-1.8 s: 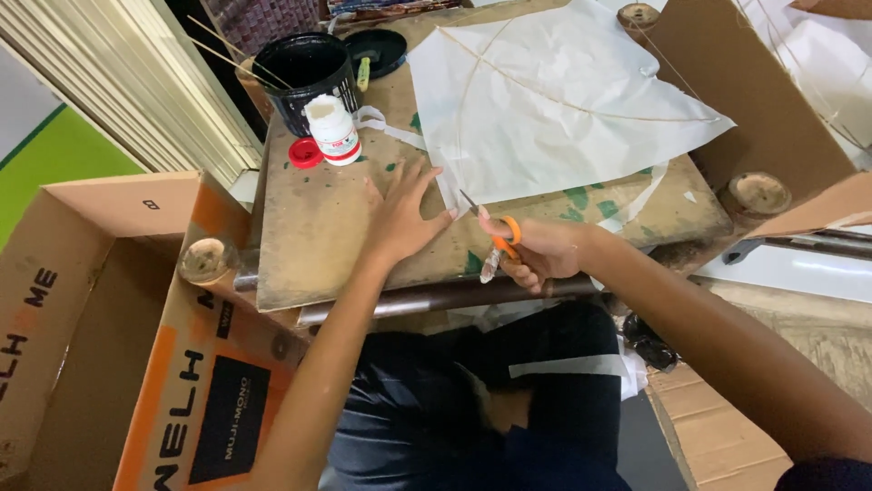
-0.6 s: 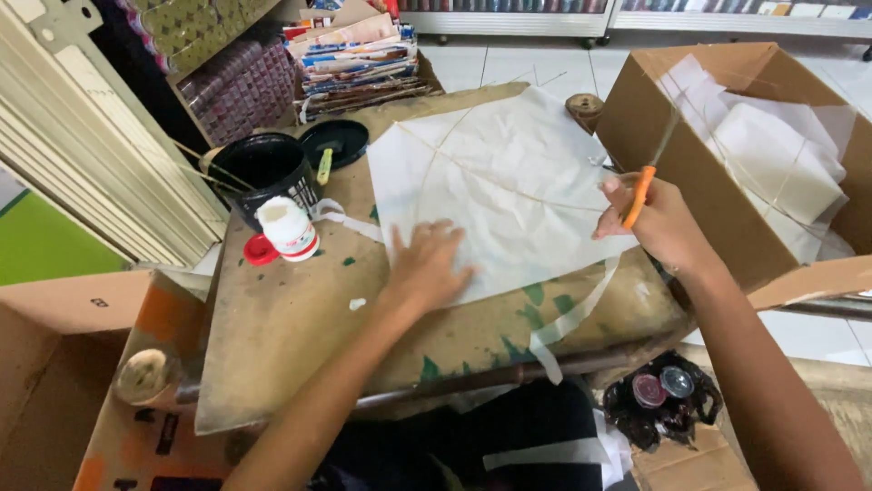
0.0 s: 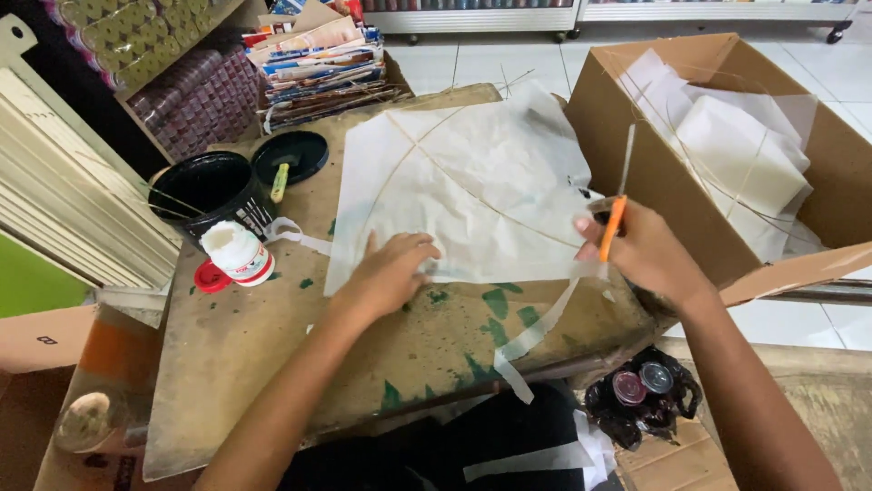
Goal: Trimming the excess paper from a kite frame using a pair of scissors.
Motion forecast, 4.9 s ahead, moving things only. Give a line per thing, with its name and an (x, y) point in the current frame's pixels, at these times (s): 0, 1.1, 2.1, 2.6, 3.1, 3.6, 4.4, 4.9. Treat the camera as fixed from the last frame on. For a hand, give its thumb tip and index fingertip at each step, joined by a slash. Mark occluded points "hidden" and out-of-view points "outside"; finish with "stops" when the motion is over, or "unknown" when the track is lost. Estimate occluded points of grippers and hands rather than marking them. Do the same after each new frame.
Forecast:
orange-handled scissors: (619, 205) (601, 181) (612, 203) (551, 230) (530, 259) (479, 247) (428, 245) (421, 267)
white paper kite with bamboo frame: (466, 191) (469, 194) (466, 185) (444, 197) (447, 189) (457, 172) (426, 171) (422, 166)
left hand: (425, 282)/(439, 263) (405, 277)/(400, 253) (339, 219)/(345, 189) (379, 230)/(373, 209) (395, 220)/(393, 207) (379, 185)/(375, 193) (345, 231)/(351, 212) (353, 235)/(358, 214)
right hand: (575, 230)/(586, 225) (550, 190)/(554, 177) (567, 214)/(571, 201) (502, 246)/(496, 217) (500, 296)/(487, 255) (442, 280)/(436, 243) (391, 268)/(394, 234) (392, 294)/(388, 261)

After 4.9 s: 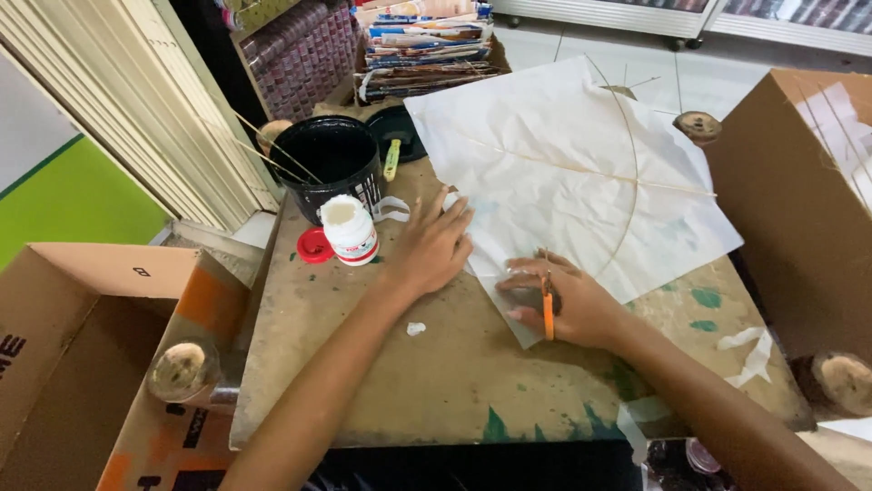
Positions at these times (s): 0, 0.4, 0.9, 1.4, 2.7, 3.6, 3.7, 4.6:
orange-handled scissors: (548, 292) (550, 290) (559, 282) (587, 266) (597, 367) (602, 377) (598, 381) (574, 358)
white paper kite with bamboo frame: (570, 177) (574, 179) (581, 177) (570, 182) (594, 210) (593, 208) (596, 210) (597, 219)
left hand: (468, 236)/(473, 212) (474, 243)/(475, 216) (478, 246)/(477, 218) (483, 241)/(476, 211) (519, 331)/(518, 326) (523, 323)/(523, 319) (521, 321)/(521, 319) (526, 345)/(526, 342)
right hand: (509, 314)/(508, 275) (512, 316)/(505, 284) (514, 308)/(514, 261) (537, 291)/(536, 249) (597, 365)/(562, 396) (602, 355)/(590, 437) (596, 363)/(593, 445) (573, 357)/(572, 410)

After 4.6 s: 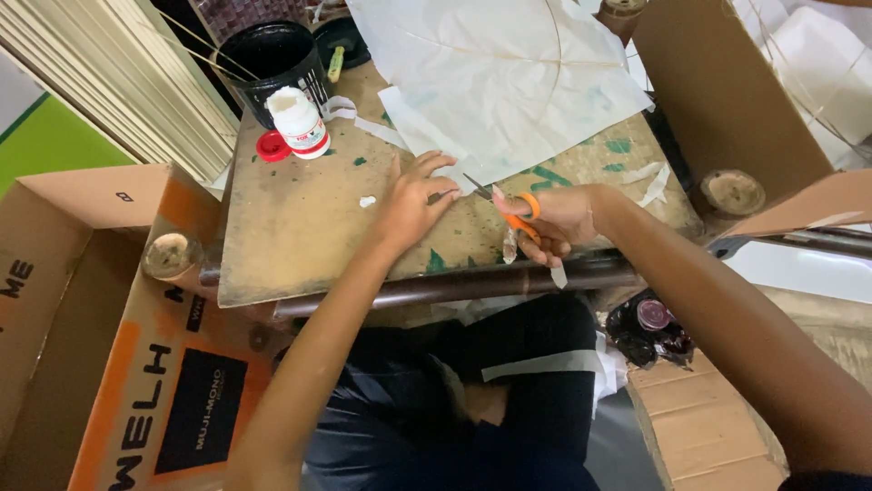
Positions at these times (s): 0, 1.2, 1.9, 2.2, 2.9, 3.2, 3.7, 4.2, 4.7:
orange-handled scissors: (503, 205) (501, 196) (497, 195) (490, 187) (501, 199) (504, 202) (500, 203) (496, 198) (493, 201)
left hand: (459, 196)/(460, 194) (461, 201)/(448, 149) (459, 200)/(447, 149) (459, 201)/(446, 150) (461, 200)/(452, 161) (456, 184)/(447, 160) (457, 191)/(438, 158) stops
right hand: (497, 198)/(510, 255) (487, 188)/(509, 228) (483, 196)/(508, 221) (471, 184)/(476, 218) (487, 188)/(501, 237) (491, 201)/(512, 234) (488, 203)/(509, 230) (482, 195)/(509, 228) (466, 199)/(499, 226)

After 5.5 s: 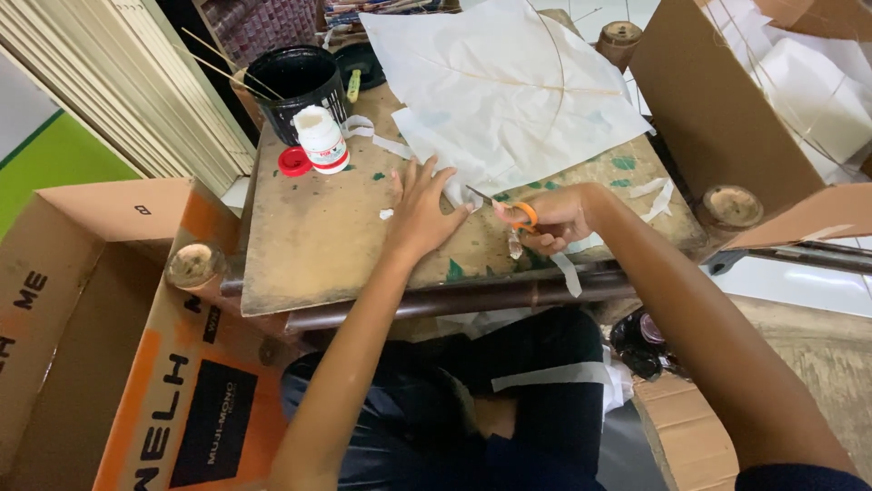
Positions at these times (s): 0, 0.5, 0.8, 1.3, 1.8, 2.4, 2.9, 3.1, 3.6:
orange-handled scissors: (507, 210) (503, 209) (498, 204) (494, 203) (491, 200) stops
left hand: (474, 205)/(455, 171) (473, 207)/(456, 171) (472, 207)/(456, 170) (473, 208)/(450, 163) (473, 208)/(447, 159) stops
right hand: (481, 209)/(503, 237) (475, 212)/(501, 240) (469, 201)/(497, 231) (466, 197)/(498, 241) (460, 195)/(503, 226) (456, 199)/(502, 224) (456, 198)/(508, 219) (456, 191)/(505, 214) (464, 192)/(507, 227)

